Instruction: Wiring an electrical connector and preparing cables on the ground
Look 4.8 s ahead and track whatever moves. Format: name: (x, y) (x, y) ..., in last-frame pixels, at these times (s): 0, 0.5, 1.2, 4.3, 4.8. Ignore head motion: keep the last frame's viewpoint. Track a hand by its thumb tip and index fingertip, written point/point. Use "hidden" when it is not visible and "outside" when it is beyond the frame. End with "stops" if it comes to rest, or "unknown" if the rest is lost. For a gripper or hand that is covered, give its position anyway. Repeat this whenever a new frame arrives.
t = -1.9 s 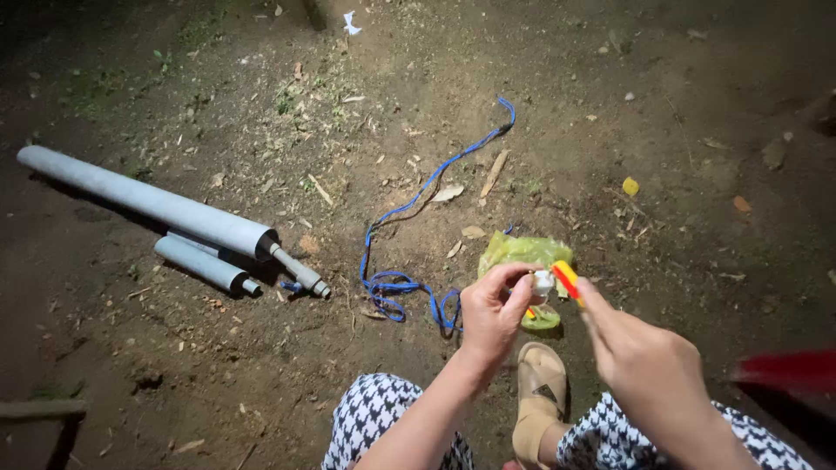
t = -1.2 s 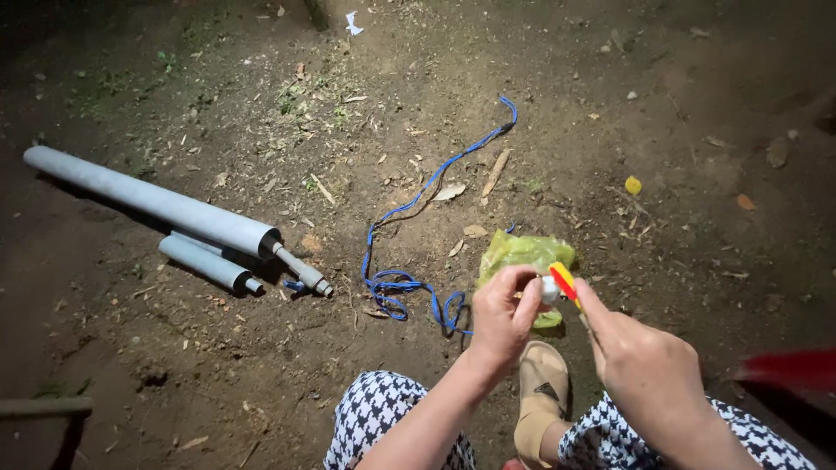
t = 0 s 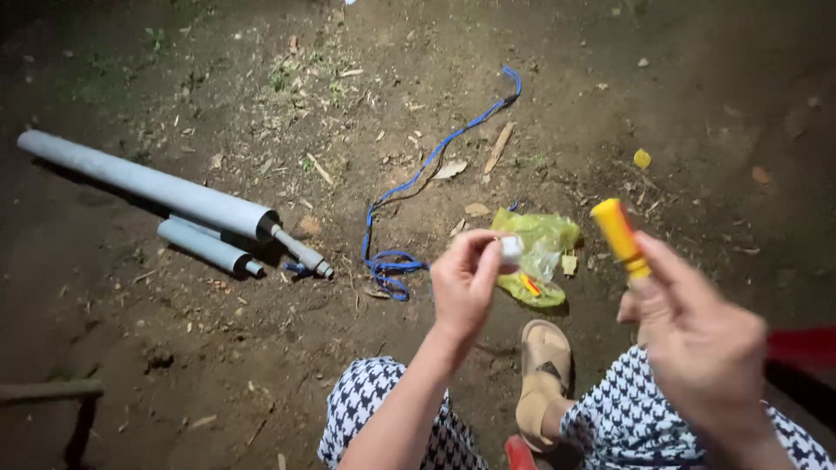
white electrical plug: (509, 248) (517, 289) (525, 289) (561, 376) (573, 369)
yellow and red screwdriver: (623, 244) (616, 276) (759, 303) (592, 389) (596, 372)
blue electrical cable: (370, 251) (370, 251) (370, 251) (392, 249) (393, 252)
left hand: (497, 246)/(505, 239) (508, 282)/(507, 282) (512, 283)/(516, 282) (540, 356)/(542, 360) (561, 358)/(541, 372)
right hand: (635, 294)/(648, 237) (598, 303)/(594, 289) (714, 301)/(697, 292) (576, 401)/(568, 398) (566, 393)/(582, 390)

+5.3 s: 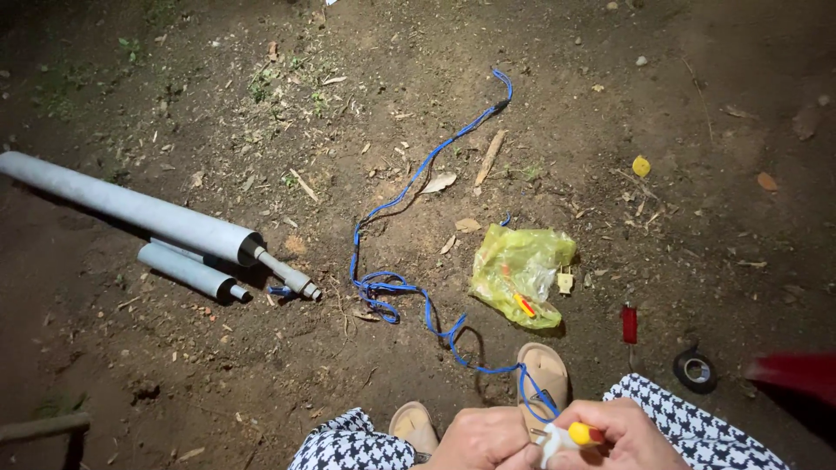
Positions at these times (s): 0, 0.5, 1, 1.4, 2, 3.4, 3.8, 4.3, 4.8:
white electrical plug: (555, 444) (562, 446) (567, 454) (567, 455) (578, 417) (424, 272) (459, 282) (540, 317) (604, 312)
yellow and red screwdriver: (584, 433) (588, 428) (596, 431) (593, 434) (617, 420) (623, 356) (610, 353) (582, 356) (640, 337)
blue electrical cable: (376, 281) (370, 292) (366, 295) (370, 294) (376, 306) (334, 335) (334, 345) (341, 354) (361, 342)
left hand: (541, 447)/(517, 453) (547, 447)/(563, 419) (554, 446)/(568, 430) (556, 443)/(566, 432) (561, 452)/(567, 398) (431, 288)/(425, 264) (464, 296)/(458, 276) (552, 333)/(535, 320) (586, 355)/(575, 323)
right hand: (549, 460)/(557, 452) (553, 459)/(574, 461) (558, 461)/(575, 466) (564, 457)/(581, 466) (568, 439)/(564, 403) (604, 377)/(592, 350) (591, 375)/(583, 343) (547, 367)/(565, 323) (596, 336)/(612, 313)

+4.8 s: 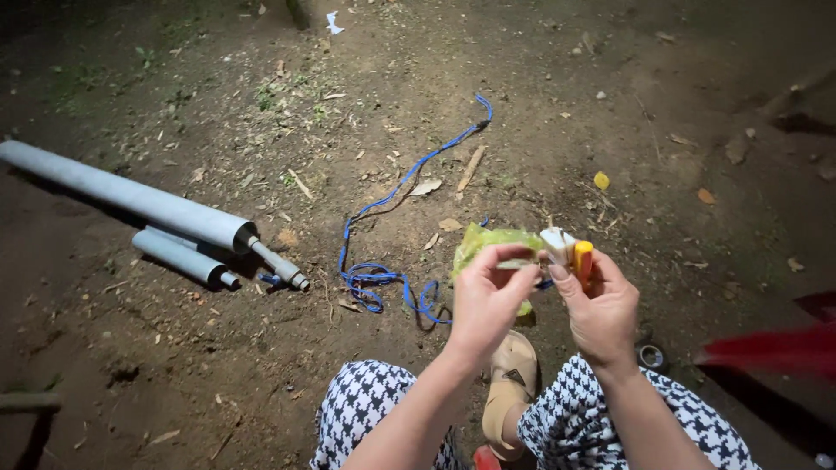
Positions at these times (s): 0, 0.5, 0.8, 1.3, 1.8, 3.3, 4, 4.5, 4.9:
white electrical plug: (555, 245) (538, 263) (519, 273) (469, 261) (518, 280) (508, 279) (493, 269) stops
yellow and red screwdriver: (583, 262) (566, 268) (548, 275) (550, 268) (549, 286) (543, 285) (543, 285) (529, 299) (523, 302)
left hand: (539, 270)/(532, 249) (532, 279)/(527, 250) (518, 285)/(511, 260) (475, 272)/(467, 249) (504, 304)/(510, 271) (500, 284)/(508, 266) (486, 277)/(496, 258) (479, 269)/(493, 255) (479, 269)/(489, 257)
right hand: (549, 265)/(561, 246) (544, 278)/(543, 255) (521, 282)/(523, 266) (550, 277)/(532, 257) (516, 305)/(523, 268) (515, 299)/(519, 263) (520, 296)/(518, 271) (499, 302)/(507, 286) (497, 302)/(504, 289)

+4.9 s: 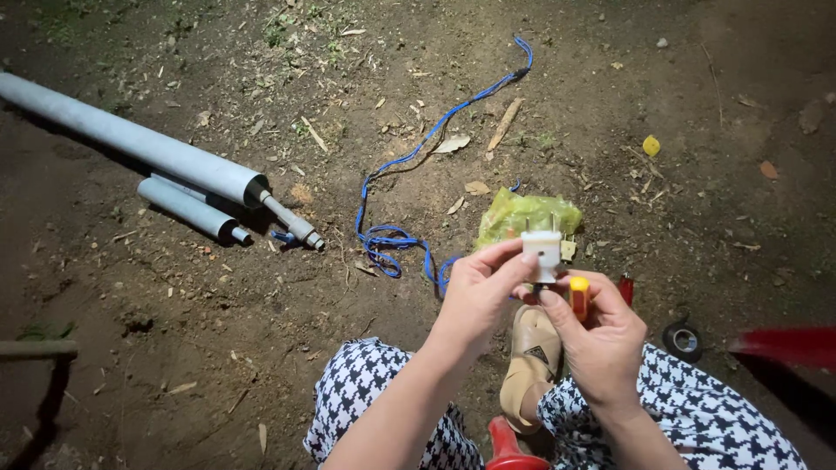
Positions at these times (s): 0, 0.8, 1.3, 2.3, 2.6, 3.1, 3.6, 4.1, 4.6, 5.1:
white electrical plug: (541, 252) (516, 236) (473, 201) (509, 222) (520, 230) (503, 243) (474, 276) (470, 283) stops
yellow and red screwdriver: (579, 298) (548, 304) (544, 310) (573, 339) (567, 326) (611, 312) (613, 319) (548, 338) (521, 336) (515, 337)
blue electrical cable: (374, 236) (377, 236) (382, 234) (380, 240) (388, 235) (381, 235) (365, 234) (356, 237) stops
left hand: (530, 257)/(540, 243) (514, 237)/(519, 243) (469, 208)/(474, 209) (508, 233)/(506, 205) (519, 241)/(515, 213) (498, 245)/(499, 234) (469, 281)/(469, 260) (466, 286)/(465, 273) (460, 290)/(459, 282) (464, 292)/(463, 283)
right hand: (547, 295)/(556, 281) (511, 317)/(517, 287) (502, 319)/(516, 305) (554, 325)/(555, 339) (542, 312)/(530, 306) (611, 300)/(586, 291) (604, 309)/(609, 304) (539, 338)/(541, 317) (515, 332)/(513, 323) (510, 334)/(509, 325)

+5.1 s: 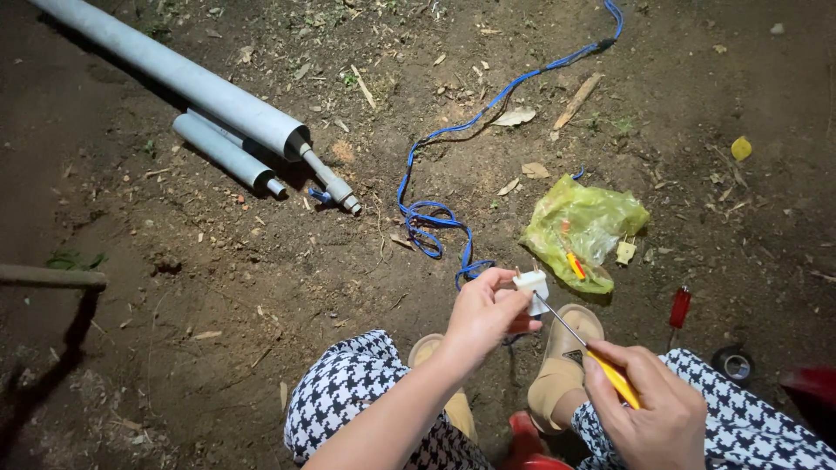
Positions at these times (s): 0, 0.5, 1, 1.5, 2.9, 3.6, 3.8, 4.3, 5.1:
white electrical plug: (532, 290) (537, 283) (545, 275) (559, 275) (565, 272) (574, 273) (577, 272) (586, 276) (588, 275)
yellow and red screwdriver: (597, 362) (587, 364) (580, 341) (603, 361) (612, 364) (590, 332) (598, 331) (599, 357) (610, 331)
blue electrical cable: (414, 211) (418, 211) (421, 213) (425, 211) (437, 209) (441, 211) (442, 211) (446, 212) (436, 214)
left hand: (528, 294)/(526, 282) (531, 298)/(532, 282) (536, 293)/(543, 269) (545, 294)/(552, 265) (554, 291)/(559, 264) (560, 291)/(568, 264) (563, 291)/(572, 263) (570, 294)/(583, 265) (574, 292)/(581, 266)
right hand: (592, 357)/(592, 347) (582, 364)/(579, 347) (581, 359)/(584, 339) (588, 349)/(596, 341) (591, 347)/(593, 337) (595, 346)/(589, 343) (598, 345)/(599, 333) (601, 344)/(583, 343) (615, 351)/(618, 335)

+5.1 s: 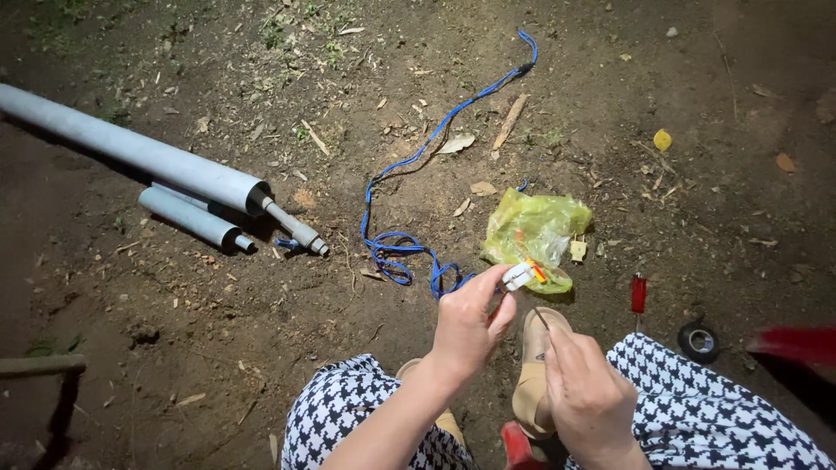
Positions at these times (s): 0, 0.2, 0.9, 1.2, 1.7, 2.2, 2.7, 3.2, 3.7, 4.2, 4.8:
white electrical plug: (517, 275) (518, 275) (472, 243) (486, 241) (512, 271) (486, 241) (513, 299) (518, 312) stops
yellow and red screwdriver: (543, 322) (546, 321) (579, 328) (562, 320) (573, 317) (589, 318) (568, 337) (548, 333) (545, 332) (550, 338) (561, 334)
blue electrical cable: (375, 243) (374, 244) (361, 252) (363, 256) (376, 270) (370, 268) (373, 254) (371, 248) stops
left hand: (509, 293)/(510, 268) (509, 293)/(513, 270) (476, 254)/(479, 232) (489, 250)/(491, 228) (536, 263)/(513, 218) (499, 250)/(504, 221) (510, 303)/(527, 291) (513, 311)/(530, 307) (513, 317)/(525, 316) (513, 321)/(523, 315) (511, 307)/(523, 299)
right hand: (550, 340)/(549, 325) (554, 339)/(553, 323) (583, 340)/(575, 318) (568, 342)/(560, 318) (583, 341)/(574, 317) (603, 353)/(593, 318) (582, 362)/(568, 323) (574, 363)/(558, 331) (569, 359)/(550, 328) (565, 359)/(546, 329) (577, 352)/(564, 326)

